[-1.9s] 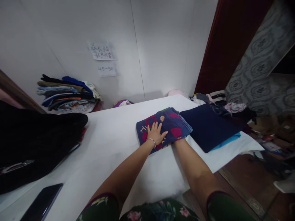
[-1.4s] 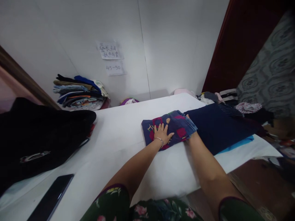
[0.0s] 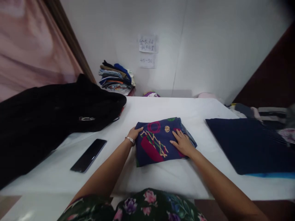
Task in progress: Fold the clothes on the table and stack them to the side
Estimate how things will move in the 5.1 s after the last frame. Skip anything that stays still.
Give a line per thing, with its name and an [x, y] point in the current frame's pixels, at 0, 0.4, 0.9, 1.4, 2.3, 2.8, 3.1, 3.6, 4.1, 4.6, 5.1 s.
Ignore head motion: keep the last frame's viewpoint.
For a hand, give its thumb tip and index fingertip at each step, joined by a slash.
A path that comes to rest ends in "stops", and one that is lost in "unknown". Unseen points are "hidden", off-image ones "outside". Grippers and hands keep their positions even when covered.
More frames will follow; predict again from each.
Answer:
folded blue patterned denim garment: [163, 141] [160, 142] [161, 142] [158, 144] [158, 142] [158, 141] [158, 140] stops
left hand: [145, 127]/[144, 127] [140, 125]/[140, 124] [138, 126]/[137, 128] [152, 136]/[150, 129] [153, 138]/[150, 130] [157, 147]/[157, 135] [160, 165]/[163, 148] [160, 163]/[163, 148] [159, 159]/[163, 149] [160, 162]/[164, 148] [157, 163]/[164, 149]
right hand: [172, 140]/[173, 131] [163, 145]/[163, 135] [159, 147]/[160, 137] [159, 125]/[162, 121] [177, 131]/[179, 129] [194, 150]/[193, 150] [188, 147]/[191, 148] [190, 147]/[194, 142] [186, 149]/[195, 144] [186, 147]/[198, 136] [185, 147]/[197, 137]

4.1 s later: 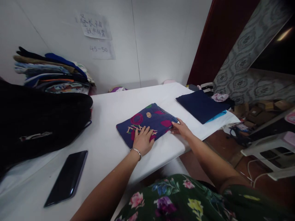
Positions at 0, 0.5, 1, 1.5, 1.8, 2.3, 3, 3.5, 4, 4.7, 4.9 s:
left hand: [153, 139]/[154, 130] [155, 141]/[154, 129] [153, 144]/[154, 130] [153, 144]/[154, 130] [153, 143]/[154, 130] [153, 143]/[153, 131] [143, 130]/[141, 123] [137, 127]/[132, 123] [138, 127]/[132, 123] [138, 127]/[132, 123] [136, 126]/[130, 123]
right hand: [171, 122]/[175, 117] [170, 121]/[175, 111] [169, 122]/[175, 112] [164, 122]/[165, 113] [158, 125]/[158, 117] [146, 122]/[146, 113] [143, 118]/[144, 111] [144, 118]/[144, 112] [147, 112]/[148, 109] [162, 110]/[165, 108] [163, 114]/[166, 111]

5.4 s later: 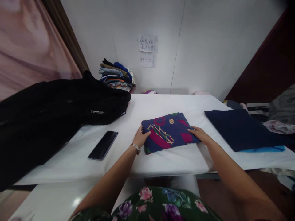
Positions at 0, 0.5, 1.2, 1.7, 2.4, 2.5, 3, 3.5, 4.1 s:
folded blue patterned denim garment: [169, 132] [166, 135] [165, 135] [169, 125] [165, 132] stops
left hand: [150, 131]/[144, 124] [142, 133]/[141, 126] [138, 136]/[145, 130] [145, 108]/[146, 111] [159, 129]/[157, 122] [160, 130]/[157, 123] [167, 126]/[165, 120] [184, 126]/[183, 123] [184, 117]/[181, 118]
right hand: [187, 129]/[186, 128] [189, 139]/[191, 132] [187, 140]/[181, 133] [190, 108]/[187, 112] [169, 132]/[168, 122] [167, 135]/[166, 126] [188, 123]/[192, 119] [188, 124]/[185, 122] [185, 123]/[183, 123]

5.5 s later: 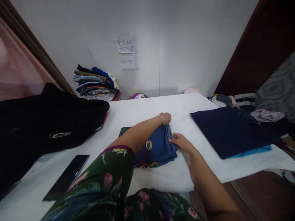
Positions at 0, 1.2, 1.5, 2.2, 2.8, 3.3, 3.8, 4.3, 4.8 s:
folded blue patterned denim garment: [148, 145] [149, 144] [146, 145] [147, 135] [148, 147] [148, 148] [149, 147] [150, 146] [145, 147]
left hand: [167, 121]/[170, 122] [147, 136]/[147, 127] [111, 159]/[117, 145] [113, 139]/[119, 135] [125, 132]/[125, 136] [127, 137]/[121, 132] [126, 137]/[119, 132] [127, 137]/[120, 132] [126, 139]/[121, 133]
right hand: [168, 140]/[172, 139] [168, 133]/[169, 126] [182, 159]/[178, 143] [176, 133]/[173, 127] [163, 123]/[164, 122] [156, 135]/[155, 129] [160, 125]/[161, 123] [159, 124]/[160, 120] [176, 159]/[175, 147]

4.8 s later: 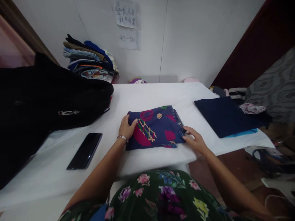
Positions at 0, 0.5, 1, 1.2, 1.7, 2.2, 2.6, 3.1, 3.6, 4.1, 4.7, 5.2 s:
left hand: [137, 120]/[131, 115] [157, 146]/[159, 133] [157, 143]/[161, 134] [157, 139]/[161, 132] [159, 144]/[161, 136] [160, 136]/[159, 134] [159, 130]/[159, 129] [166, 135]/[167, 131] [166, 136]/[168, 132] [168, 141]/[169, 133] [156, 138]/[152, 127] [145, 133]/[139, 122]
right hand: [184, 137]/[183, 128] [181, 135]/[176, 132] [178, 141]/[174, 134] [181, 134]/[174, 131] [181, 140]/[175, 136] [182, 150]/[177, 144] [167, 145]/[163, 136] [170, 142]/[167, 136] [173, 130]/[172, 127] [187, 133]/[189, 122] [165, 128]/[166, 120] [159, 115]/[161, 108]

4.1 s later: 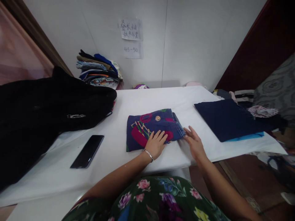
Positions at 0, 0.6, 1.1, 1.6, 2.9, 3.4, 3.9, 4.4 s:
folded blue patterned denim garment: [154, 129] [155, 127] [153, 130] [155, 130] [153, 132] [151, 130] [153, 127] [184, 100]
left hand: [166, 144]/[167, 135] [153, 140]/[150, 130] [143, 135]/[138, 125] [136, 122]/[133, 118] [136, 124]/[139, 124] [135, 120]/[138, 120] [138, 124]/[139, 120] [160, 114]/[158, 112]
right hand: [184, 135]/[186, 125] [163, 131]/[165, 123] [157, 118]/[160, 112] [163, 112]/[165, 108] [176, 146]/[173, 145] [170, 131]/[164, 129] [173, 124]/[170, 121] [202, 95]/[200, 93]

